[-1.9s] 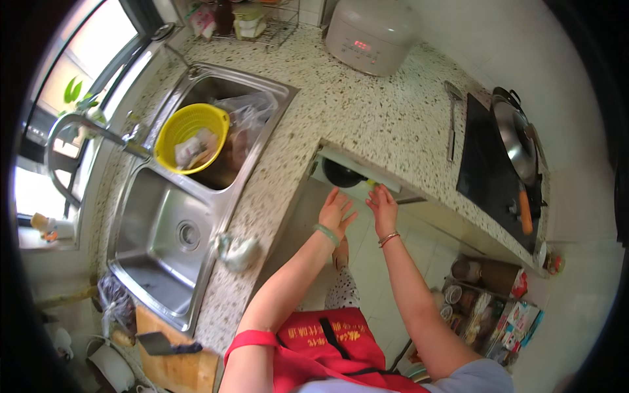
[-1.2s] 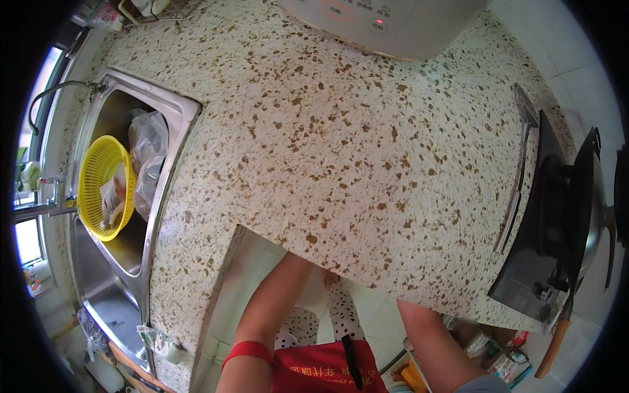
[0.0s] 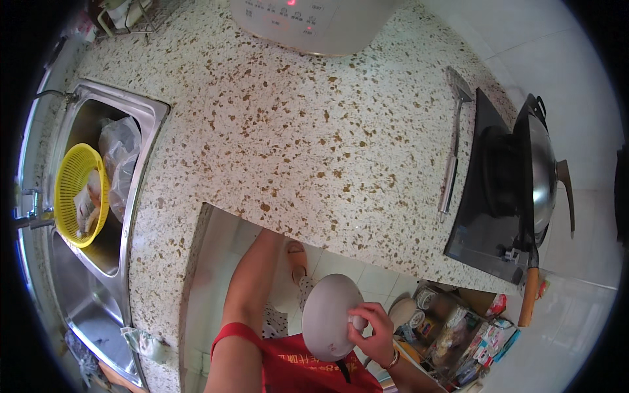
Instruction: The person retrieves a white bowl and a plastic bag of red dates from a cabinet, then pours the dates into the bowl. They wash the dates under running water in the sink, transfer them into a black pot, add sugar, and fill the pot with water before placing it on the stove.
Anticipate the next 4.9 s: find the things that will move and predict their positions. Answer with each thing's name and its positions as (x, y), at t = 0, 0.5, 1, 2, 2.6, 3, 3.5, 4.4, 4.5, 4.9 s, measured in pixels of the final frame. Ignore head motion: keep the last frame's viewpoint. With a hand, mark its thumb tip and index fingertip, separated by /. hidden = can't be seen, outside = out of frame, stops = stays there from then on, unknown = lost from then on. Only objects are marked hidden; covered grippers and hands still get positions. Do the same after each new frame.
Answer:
white ceramic bowl: hidden (286, 294) (256, 353) (232, 335) outside hidden outside outside stops
white ceramic lid: (333, 317) (370, 306) (376, 177) (364, 143) (355, 186) stops
pale green dishcloth: (143, 344) (143, 344) (143, 344) (143, 344) (143, 344) (143, 344) outside outside stops
cleaver with black handle: outside outside outside outside outside outside outside (129, 376) (129, 375) (119, 368)
left hand: (286, 189)/(281, 179) (257, 304)/(251, 282) (246, 367)/(229, 338) (235, 341)/(195, 303) outside outside outside outside outside outside
right hand: (351, 325)/(353, 312) (401, 316)/(408, 302) (389, 168)/(390, 148) (378, 150)/(380, 129) (159, 319)/(162, 303) (153, 361)/(130, 351) outside (154, 391)/(140, 384) (153, 391)/(140, 383) (139, 387)/(131, 381)

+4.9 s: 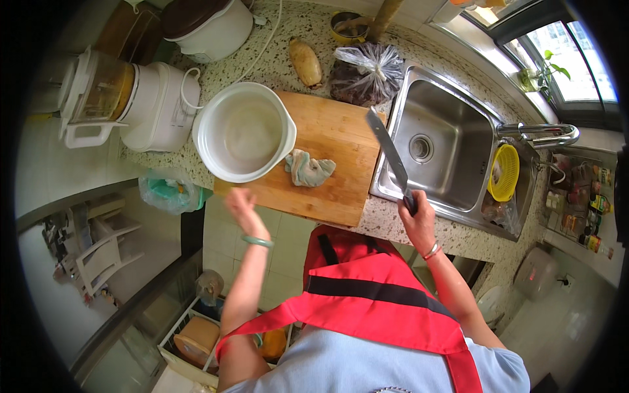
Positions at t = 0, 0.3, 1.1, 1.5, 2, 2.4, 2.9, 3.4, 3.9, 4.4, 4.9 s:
pale green dishcloth: (310, 169) (313, 165) (313, 118) (390, 176) (316, 180) (446, 185) (422, 146) (436, 184) (421, 206) (408, 225) (413, 213)
cleaver with black handle: (392, 159) (405, 163) (443, 167) (440, 169) (438, 177) (457, 171) (449, 197) (451, 186) (442, 177) (343, 151) (340, 151)
left hand: (239, 187)/(238, 182) (322, 167)/(306, 149) (328, 123)/(324, 108) (386, 176)/(390, 162) (338, 188)/(336, 174) (455, 215)/(466, 197) (430, 143)/(428, 126) (455, 205)/(460, 190) (391, 194)/(397, 186) (406, 233)/(407, 225) (360, 85)/(343, 72)
right hand: (399, 201)/(409, 196) (413, 206)/(421, 205) (442, 206)/(443, 209) (439, 206)/(438, 210) (437, 207)/(437, 216) (450, 225)/(453, 235) (449, 238)/(451, 236) (449, 231)/(459, 216) (444, 217)/(453, 202) (372, 180)/(371, 161) (359, 177)/(362, 162)

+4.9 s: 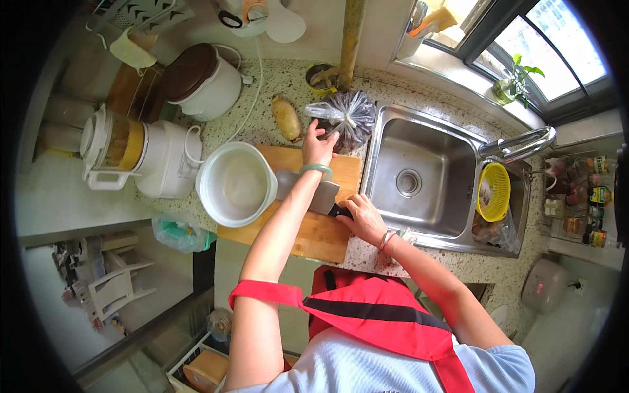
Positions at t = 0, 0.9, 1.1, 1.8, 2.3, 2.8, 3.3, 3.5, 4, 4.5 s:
clear plastic bag: (344, 119) (344, 121) (367, 123) (343, 166) (303, 179) (271, 190) (245, 178) (245, 176) (232, 178) (229, 180)
bunch of dark red dates: (345, 129) (344, 135) (371, 151) (344, 177) (308, 198) (284, 210) (262, 180) (261, 178) (245, 175) (241, 186)
left hand: (335, 133)/(320, 123) (319, 113)/(317, 108) (365, 133)/(359, 120) (298, 143)/(307, 134) (234, 135)/(278, 131) (267, 173)/(278, 164) (216, 159)/(234, 157) (212, 161)/(232, 159) (202, 159)/(222, 145) (208, 170)/(224, 159)
right hand: (341, 218)/(343, 204) (358, 107)/(360, 110) (363, 110)/(369, 117) (366, 149)/(353, 137) (335, 155)/(340, 149) (284, 174)/(283, 142) (290, 128)/(305, 154) (279, 130)/(301, 146) (232, 130)/(251, 149) (204, 139)/(219, 155)

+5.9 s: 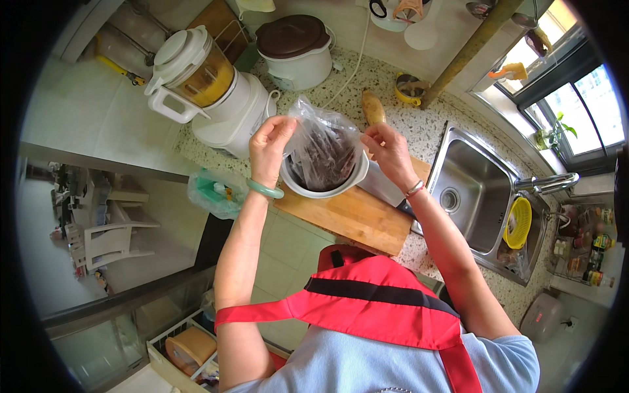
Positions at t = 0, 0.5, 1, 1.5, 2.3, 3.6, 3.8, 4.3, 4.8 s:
clear plastic bag: (322, 145) (317, 130) (310, 131) (300, 122) (281, 102) (305, 168) (271, 192) (226, 205) (239, 196)
left hand: (292, 123)/(294, 120) (276, 111)/(280, 108) (305, 124)/(297, 120) (276, 113)/(275, 109) (252, 93)/(256, 88) (292, 171)/(296, 157) (268, 187)/(273, 175) (225, 207)/(228, 198) (240, 198)/(242, 192)
right hand: (363, 139)/(368, 138) (356, 113)/(359, 116) (304, 100)/(306, 101) (333, 143)/(336, 139) (327, 131)/(327, 127) (308, 162)/(302, 143) (274, 189)/(270, 163) (235, 215)/(230, 201) (232, 196)/(235, 193)

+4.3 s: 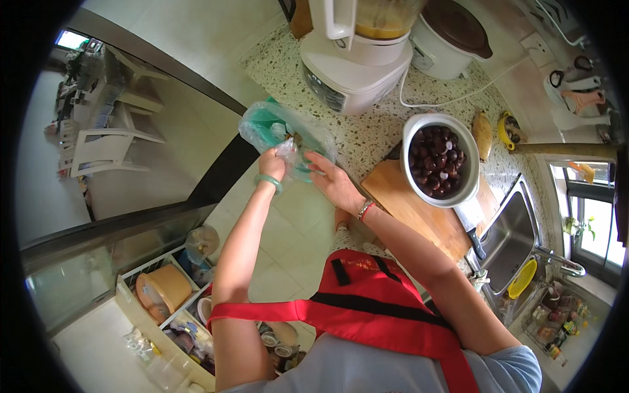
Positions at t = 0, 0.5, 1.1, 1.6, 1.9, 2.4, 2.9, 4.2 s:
white ceramic bowl: (440, 160) (440, 160) (440, 160) (428, 154) (427, 155) (507, 216) (511, 265) (515, 255)
clear plastic bag: (286, 153) (293, 145) (290, 138) (290, 138) (290, 138) hidden hidden hidden
bunch of dark red dates: (436, 161) (436, 161) (436, 161) (425, 157) (425, 157) (503, 216) (508, 265) (513, 254)
left hand: (283, 156)/(290, 146) (294, 148)/(297, 142) (333, 160)/(336, 137) (407, 140)/(397, 134) (398, 148)/(393, 138) (476, 208)/(478, 207) (496, 266)/(496, 263) (504, 257)/(505, 247)
right hand: (310, 176)/(306, 156) (304, 149)/(304, 144) (427, 161)/(414, 153) (455, 178)/(457, 172) (453, 183)/(452, 170) (518, 249)/(521, 232) (517, 283)/(516, 273) (549, 264)/(537, 266)

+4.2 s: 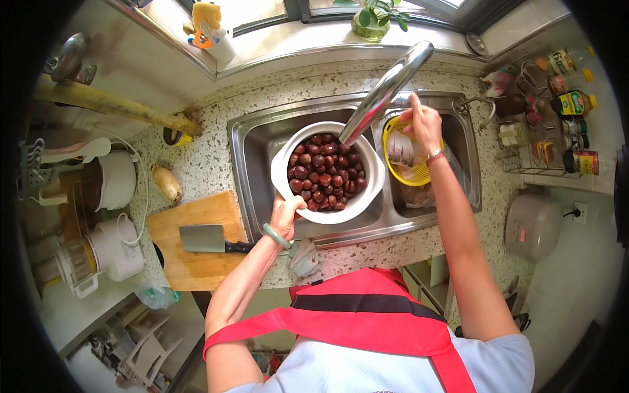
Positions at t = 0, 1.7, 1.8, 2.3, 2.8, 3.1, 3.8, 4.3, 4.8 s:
white ceramic bowl: (327, 172) (317, 177) stops
pale green dishcloth: (305, 259) (305, 259) (305, 259) (305, 259) (321, 261) (388, 242) (407, 229) stops
cleaver with black handle: (208, 240) (208, 240) (208, 240) (208, 240) (203, 242) (198, 246) stops
bunch of dark red dates: (326, 173) (316, 177) (316, 177) (313, 175) (311, 177) (311, 177) (311, 177) (313, 173) (312, 172)
left hand: (302, 204)/(302, 186) (300, 194)/(297, 178) (300, 195)/(296, 183) (292, 198)/(286, 183) (258, 268)/(266, 258) (245, 282)/(257, 271) (287, 214)/(283, 192) (292, 188)/(286, 161) (291, 188)/(285, 161)
right hand: (412, 95)/(404, 117) (333, 163)/(326, 163) (334, 164)/(327, 165) (317, 205)/(314, 200) (327, 267)/(317, 263) (393, 250)/(386, 245) (327, 203)/(320, 178) (315, 194)/(301, 165) (319, 197)/(308, 180)

